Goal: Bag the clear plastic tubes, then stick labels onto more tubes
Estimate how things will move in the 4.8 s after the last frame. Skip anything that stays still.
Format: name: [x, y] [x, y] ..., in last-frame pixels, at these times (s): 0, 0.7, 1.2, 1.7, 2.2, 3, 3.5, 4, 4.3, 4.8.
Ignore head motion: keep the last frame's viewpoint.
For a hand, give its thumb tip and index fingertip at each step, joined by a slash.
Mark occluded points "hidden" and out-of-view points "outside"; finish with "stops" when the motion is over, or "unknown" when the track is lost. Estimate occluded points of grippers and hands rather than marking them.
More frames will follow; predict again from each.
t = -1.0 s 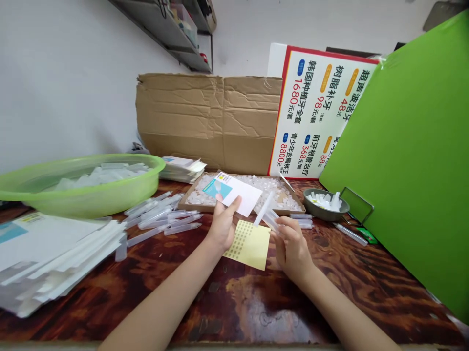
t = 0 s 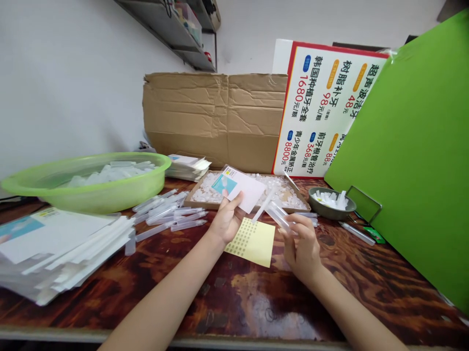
clear bag with teal and white card: [239, 189] [246, 188] [254, 202] [260, 209] [249, 207] [255, 194] [258, 199] [253, 200] [233, 200] [272, 228]
bunch of clear plastic tubes: [278, 216] [274, 219] [281, 218] [278, 216] [269, 207] [255, 196] [258, 199] [253, 198] [233, 200] [273, 227]
left hand: [243, 193]/[236, 182] [254, 196]/[245, 181] [257, 202]/[261, 199] [262, 209]/[266, 206] [253, 203]/[256, 202] [255, 200]/[267, 197] [259, 202]/[264, 195] [261, 205]/[264, 197] [236, 201]/[243, 199] [263, 216]/[259, 227]
right hand: [285, 232]/[287, 228] [280, 238]/[279, 239] [271, 238]/[270, 223] [280, 232]/[283, 224] [265, 244]/[263, 214] [256, 249]/[258, 218] [262, 241]/[271, 208] [262, 244]/[266, 211] [313, 212]/[306, 201] [315, 228]/[304, 222]

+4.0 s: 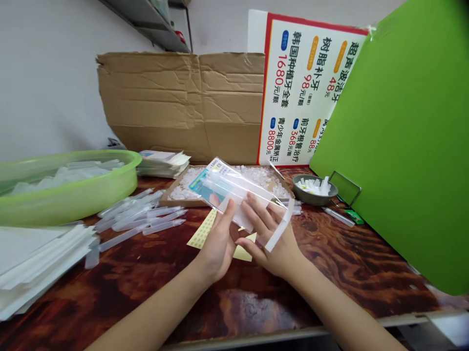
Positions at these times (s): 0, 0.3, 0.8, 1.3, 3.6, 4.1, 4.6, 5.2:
clear bag with teal and white card: [230, 194] [211, 198] [257, 223] [263, 229] stops
clear bag with teal and white card: [18, 246] [18, 246] [18, 246] [18, 246] hidden hidden [241, 194] [246, 186]
bunch of clear plastic tubes: [232, 192] [211, 196] [255, 220] [250, 223] [250, 223] [250, 223] hidden hidden
bunch of clear plastic tubes: [288, 209] [288, 209] [288, 209] [288, 209] [284, 210] [281, 210] [288, 208] [298, 203]
left hand: [236, 199]/[241, 190] [211, 197]/[219, 194] [241, 210]/[238, 222] [193, 224]/[187, 221] unknown
right hand: [238, 241]/[242, 205] [292, 201]/[285, 191] [298, 217]/[288, 211] [310, 213]/[312, 207] [279, 210]/[279, 205] [277, 211]/[278, 208] [292, 203]/[293, 205] [302, 198]/[301, 197]

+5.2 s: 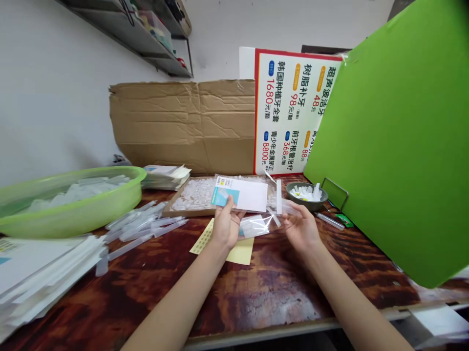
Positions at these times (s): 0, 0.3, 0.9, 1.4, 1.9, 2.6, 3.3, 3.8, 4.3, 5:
clear bag with teal and white card: [240, 195] [247, 205] [243, 204] [240, 206] [235, 203] [242, 202] [241, 204] [232, 231] stops
clear bag with teal and white card: [26, 258] [26, 258] [26, 258] [26, 258] [26, 258] [26, 258] [26, 258] [26, 258] [122, 218] [187, 190]
bunch of clear plastic tubes: [288, 209] [276, 207] [269, 206] [260, 207] [249, 203] [243, 196] [242, 203] [241, 224] hidden hidden
bunch of clear plastic tubes: hidden hidden hidden hidden hidden hidden hidden hidden [157, 228] [229, 200]
left hand: [236, 194]/[232, 197] [256, 209]/[251, 202] [251, 204]/[248, 201] [246, 203]/[246, 201] [247, 202]/[245, 198] [244, 197]/[249, 196] [240, 200]/[252, 210] unknown
right hand: [290, 204]/[290, 204] [282, 205]/[284, 204] [280, 206]/[279, 208] [270, 214]/[269, 204] [260, 228]/[259, 203] [263, 230]/[260, 201] [295, 208]/[292, 201] [291, 212]/[291, 212] [176, 227]/[169, 226] [230, 192]/[235, 194]

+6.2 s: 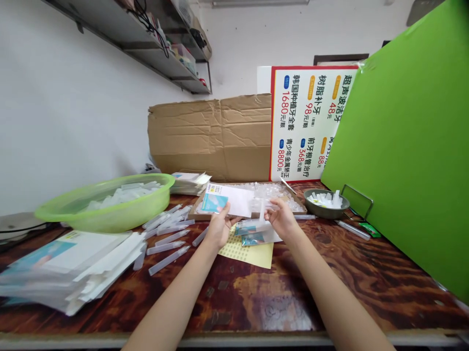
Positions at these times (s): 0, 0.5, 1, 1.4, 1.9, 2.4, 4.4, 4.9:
clear bag with teal and white card: [228, 201] [233, 207] [235, 206] [225, 204] [228, 201] [231, 206] [275, 236] [275, 236]
clear bag with teal and white card: [73, 251] [73, 251] [73, 251] [73, 251] [73, 251] [73, 251] hidden [49, 259]
bunch of clear plastic tubes: [264, 207] [255, 206] [256, 204] [237, 199] [237, 201] [233, 203] hidden hidden
left hand: [232, 202]/[231, 198] [240, 207]/[241, 210] [241, 206]/[241, 211] [226, 203]/[229, 206] [236, 203]/[233, 208] [241, 209]/[241, 210] unknown
right hand: [270, 199]/[273, 201] [265, 192]/[256, 203] [273, 190]/[269, 206] [259, 200]/[246, 193] [266, 200]/[249, 194] [251, 210]/[237, 208] [227, 237]/[236, 234] [239, 225]/[248, 224]

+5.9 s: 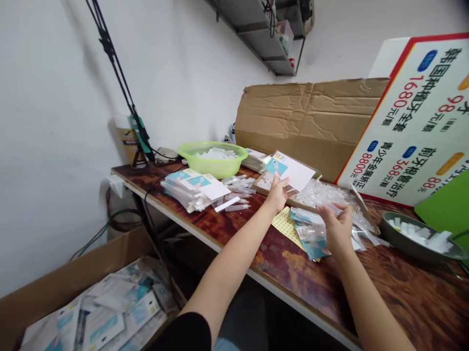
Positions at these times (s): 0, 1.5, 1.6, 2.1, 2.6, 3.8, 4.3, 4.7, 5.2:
clear bag with teal and white card: [289, 172] [310, 187] [304, 187] [301, 182] [314, 189] [316, 219] stops
bunch of clear plastic tubes: [330, 209] [324, 203] [320, 200] [309, 188] [312, 188] [323, 223] hidden hidden hidden
bunch of clear plastic tubes: hidden hidden hidden hidden hidden [250, 202] [300, 218] [311, 215] [321, 219]
left hand: [290, 178]/[286, 170] [309, 195]/[304, 188] [304, 192]/[300, 186] [298, 189]/[296, 181] [312, 198]/[307, 189] [256, 206]/[252, 206] [308, 211]/[300, 212] [313, 211]/[309, 217] [212, 182]/[196, 185]
right hand: [319, 205]/[330, 205] [343, 200]/[327, 199] [350, 202]/[330, 196] [325, 203]/[320, 187] [321, 209]/[315, 192] [405, 242]/[409, 242] [326, 223]/[320, 213] [311, 224]/[309, 220] [315, 220]/[317, 218]

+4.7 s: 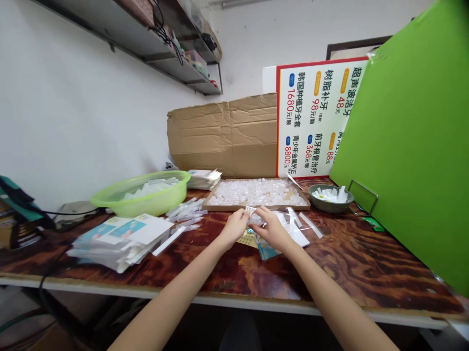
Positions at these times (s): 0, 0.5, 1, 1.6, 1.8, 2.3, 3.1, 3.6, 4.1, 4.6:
clear bag with teal and white card: [139, 229] [138, 230] [140, 233] [233, 184] [244, 187] [238, 195] [240, 199] [241, 204] [241, 198] [251, 204]
bunch of clear plastic tubes: [252, 216] [259, 217] [261, 214] [273, 204] [278, 201] [272, 205] [252, 196] [250, 202] [244, 197] [253, 203]
left hand: [254, 212]/[252, 219] [141, 225]/[122, 236] [140, 242]/[121, 239] [236, 199]/[233, 198] [251, 201]/[243, 196] [253, 204]/[251, 200] [239, 198]/[242, 194] [245, 202]/[248, 196] [244, 199]/[250, 197] [255, 200]/[270, 212]
right hand: [253, 225]/[251, 222] [254, 220]/[257, 217] [262, 210]/[269, 208] [277, 203]/[280, 201] [281, 200]/[283, 198] [279, 202]/[279, 199] [264, 207]/[258, 199] [263, 210]/[255, 204] [257, 214]/[249, 205] [269, 203]/[265, 202]

